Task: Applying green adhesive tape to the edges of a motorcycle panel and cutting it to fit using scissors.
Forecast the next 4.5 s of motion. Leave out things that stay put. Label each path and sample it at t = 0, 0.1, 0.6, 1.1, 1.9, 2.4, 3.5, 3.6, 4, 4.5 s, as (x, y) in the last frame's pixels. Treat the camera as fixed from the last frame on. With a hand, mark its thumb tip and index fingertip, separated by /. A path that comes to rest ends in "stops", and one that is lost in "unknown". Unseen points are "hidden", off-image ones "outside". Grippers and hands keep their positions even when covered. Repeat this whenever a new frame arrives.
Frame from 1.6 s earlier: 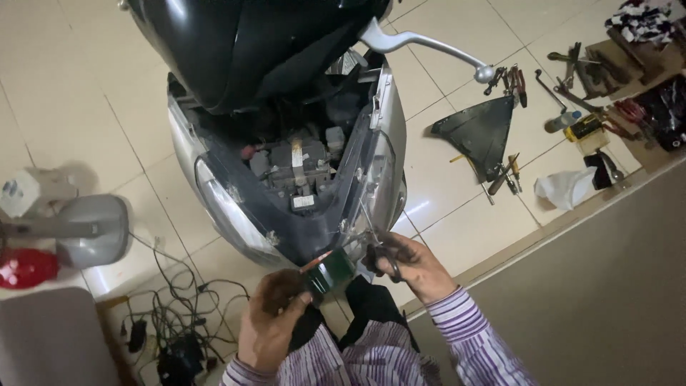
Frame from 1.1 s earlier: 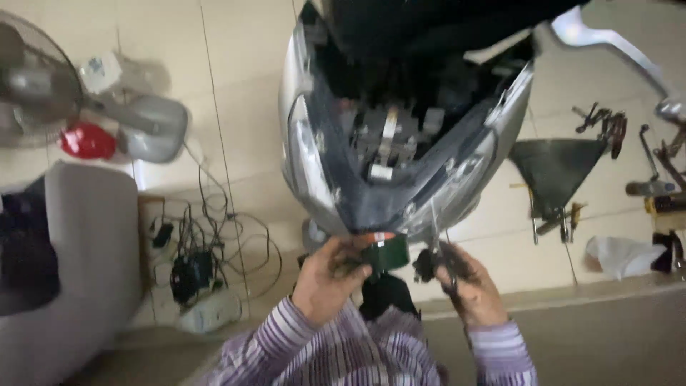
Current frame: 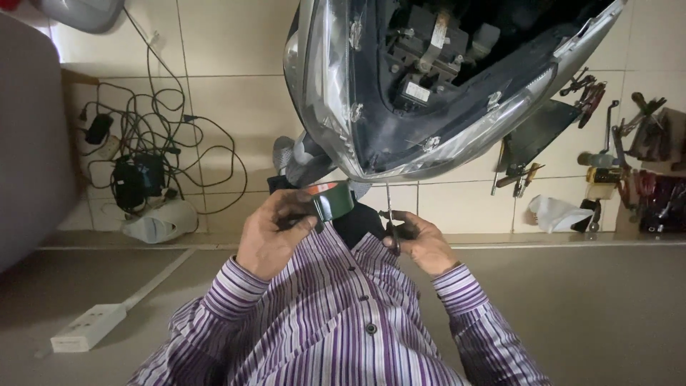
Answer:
green adhesive tape roll: (331, 199) (326, 202) (331, 190) (349, 183) (373, 200) (378, 193) (413, 134) (409, 135) (408, 141) (405, 141)
black-handled scissors: (391, 223) (388, 225) (386, 214) (391, 204) (409, 202) (408, 200) (438, 171) (434, 176) (411, 210) (400, 195)
left hand: (313, 219)/(310, 197) (316, 219)/(313, 197) (314, 213)/(312, 187) (333, 215)/(329, 182) (355, 236)/(354, 201) (359, 221)/(352, 190) (361, 150)/(349, 136) (362, 150)/(352, 135) (364, 152)/(355, 138) (359, 154)/(352, 139)
right hand: (386, 243)/(393, 215) (377, 245)/(383, 214) (374, 231)/(379, 207) (389, 216)/(389, 188) (383, 213)/(399, 192) (376, 198)/(403, 178) (423, 161)/(439, 149) (410, 185)/(430, 159) (412, 232)/(392, 201) (405, 210)/(382, 185)

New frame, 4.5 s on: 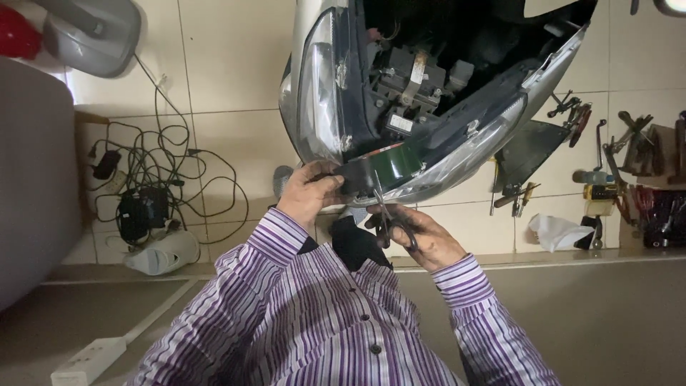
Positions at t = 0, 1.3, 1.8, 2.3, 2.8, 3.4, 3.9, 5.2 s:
green adhesive tape roll: (390, 167) (393, 175) (390, 179) (383, 151) (383, 156) (387, 158) stops
black-handled scissors: (386, 218) (392, 225) (395, 227) (401, 237) (388, 249) stops
left hand: (347, 181)/(342, 167) (368, 194)/(368, 183) (359, 198)/(362, 190) (362, 185)/(361, 174) (372, 196)/(367, 187) stops
right hand: (390, 232)/(369, 210) (402, 244)/(378, 221) (410, 245)/(385, 232) (404, 265)/(379, 230) (375, 269)/(374, 235) (370, 260)/(373, 228) (370, 256)/(374, 226) (382, 253)/(376, 228)

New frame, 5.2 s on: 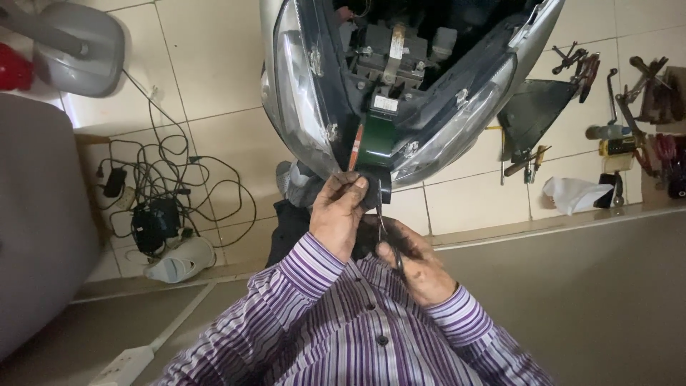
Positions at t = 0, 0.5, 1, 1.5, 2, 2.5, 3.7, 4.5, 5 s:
green adhesive tape roll: (372, 146) (372, 147) (372, 146) (373, 148) (374, 150) (372, 149) (366, 152) (376, 158) (374, 160)
black-handled scissors: (384, 233) (380, 232) (380, 228) (387, 230) (382, 230) (385, 228) (400, 233) stops
left hand: (364, 180)/(358, 180) (366, 181)/(360, 179) (365, 179)/(359, 175) (366, 183)/(360, 178) (369, 183)/(364, 181) (368, 186)/(363, 181) (388, 186)/(379, 169) (378, 191)/(357, 149) (379, 196)/(360, 160)
right hand: (373, 242)/(368, 217) (362, 254)/(357, 230) (364, 259)/(365, 235) (377, 254)/(381, 217) (364, 267)/(367, 224) (379, 257)/(386, 216) (382, 268)/(372, 226) (392, 250)/(378, 228) (383, 244)/(373, 231)

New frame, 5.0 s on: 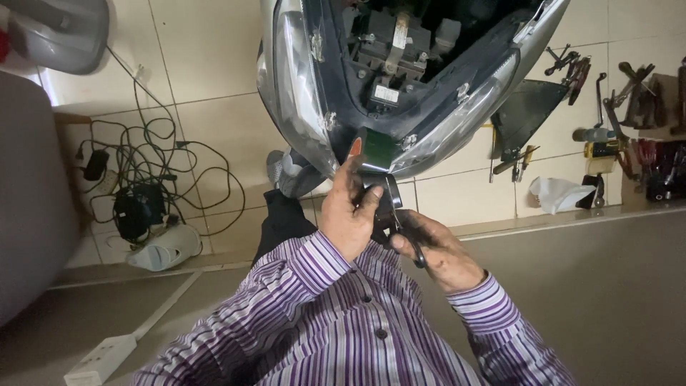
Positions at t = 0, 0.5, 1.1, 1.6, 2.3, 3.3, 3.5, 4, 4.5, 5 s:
green adhesive tape roll: (374, 150) (372, 151) (371, 152) (369, 152) (367, 154) (371, 178) (372, 180) (371, 183) (371, 174) (369, 172)
black-handled scissors: (399, 225) (401, 222) (397, 225) (395, 225) (395, 227) (395, 249) (396, 252) stops
left hand: (378, 187)/(360, 150) (380, 193)/(368, 160) (376, 194)/(367, 164) (377, 191)/(368, 164) (379, 196)/(370, 168) (379, 226)/(372, 210) (379, 227)/(372, 214) (378, 229)/(370, 216) (379, 221)/(371, 205) (372, 209)/(366, 202)
right hand: (383, 236)/(372, 222) (383, 235)/(377, 223) (379, 234)/(379, 228) (369, 233)/(374, 224) (371, 234)/(375, 231) (388, 263)/(374, 259) (382, 265)/(383, 266) (377, 269)/(384, 274) (379, 263)/(390, 266) (365, 273)/(371, 264)

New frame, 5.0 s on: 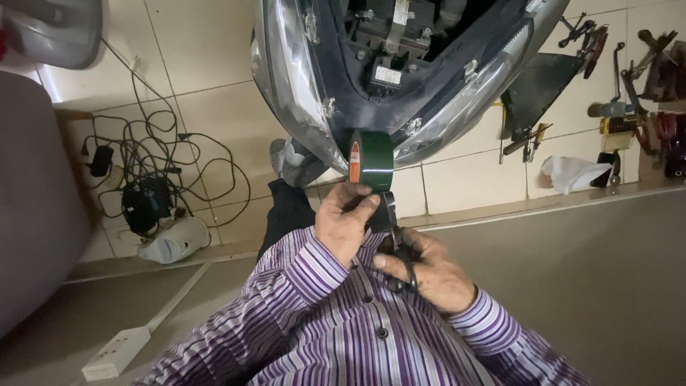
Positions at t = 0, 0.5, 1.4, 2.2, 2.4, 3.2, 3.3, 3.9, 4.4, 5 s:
right hand: (369, 266)/(375, 256) (360, 248)/(363, 239) (370, 247)/(373, 236) (368, 242)/(368, 237) (374, 243)/(378, 243) (370, 255)/(377, 242) (377, 260)/(382, 247) (367, 249)/(378, 239) (374, 260)/(383, 247) (380, 251)/(364, 250)

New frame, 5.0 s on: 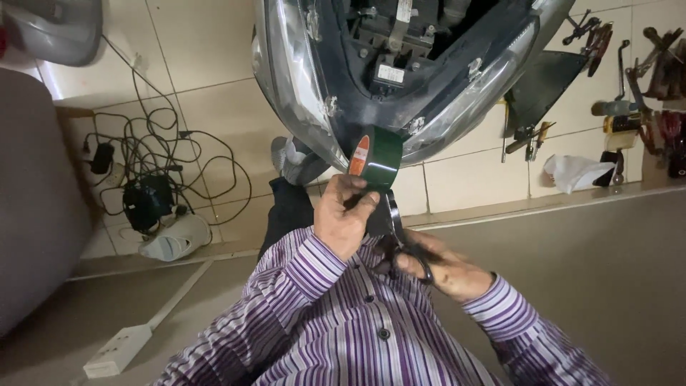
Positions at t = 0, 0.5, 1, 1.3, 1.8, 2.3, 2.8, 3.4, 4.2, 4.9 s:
black-handled scissors: (399, 242) (407, 241) (439, 241) (422, 219) (420, 221) (408, 213) (394, 209) (384, 203) (384, 206) (408, 205)
left hand: (374, 194)/(364, 186) (378, 194)/(367, 184) (368, 187)/(369, 175) (366, 185)/(373, 178) (369, 200)/(367, 177) (366, 205)/(351, 174) (356, 204)/(340, 178) (352, 203)/(335, 179) (347, 205)/(331, 182) (365, 204)/(359, 165)
right hand: (382, 254)/(366, 251) (389, 287)/(382, 239) (443, 266)/(423, 238) (437, 234)/(410, 221) (433, 238)/(406, 226) (422, 226)/(394, 216) (408, 216)/(383, 209) (402, 201)/(376, 195) (396, 222)/(374, 214) (432, 209)/(394, 225)

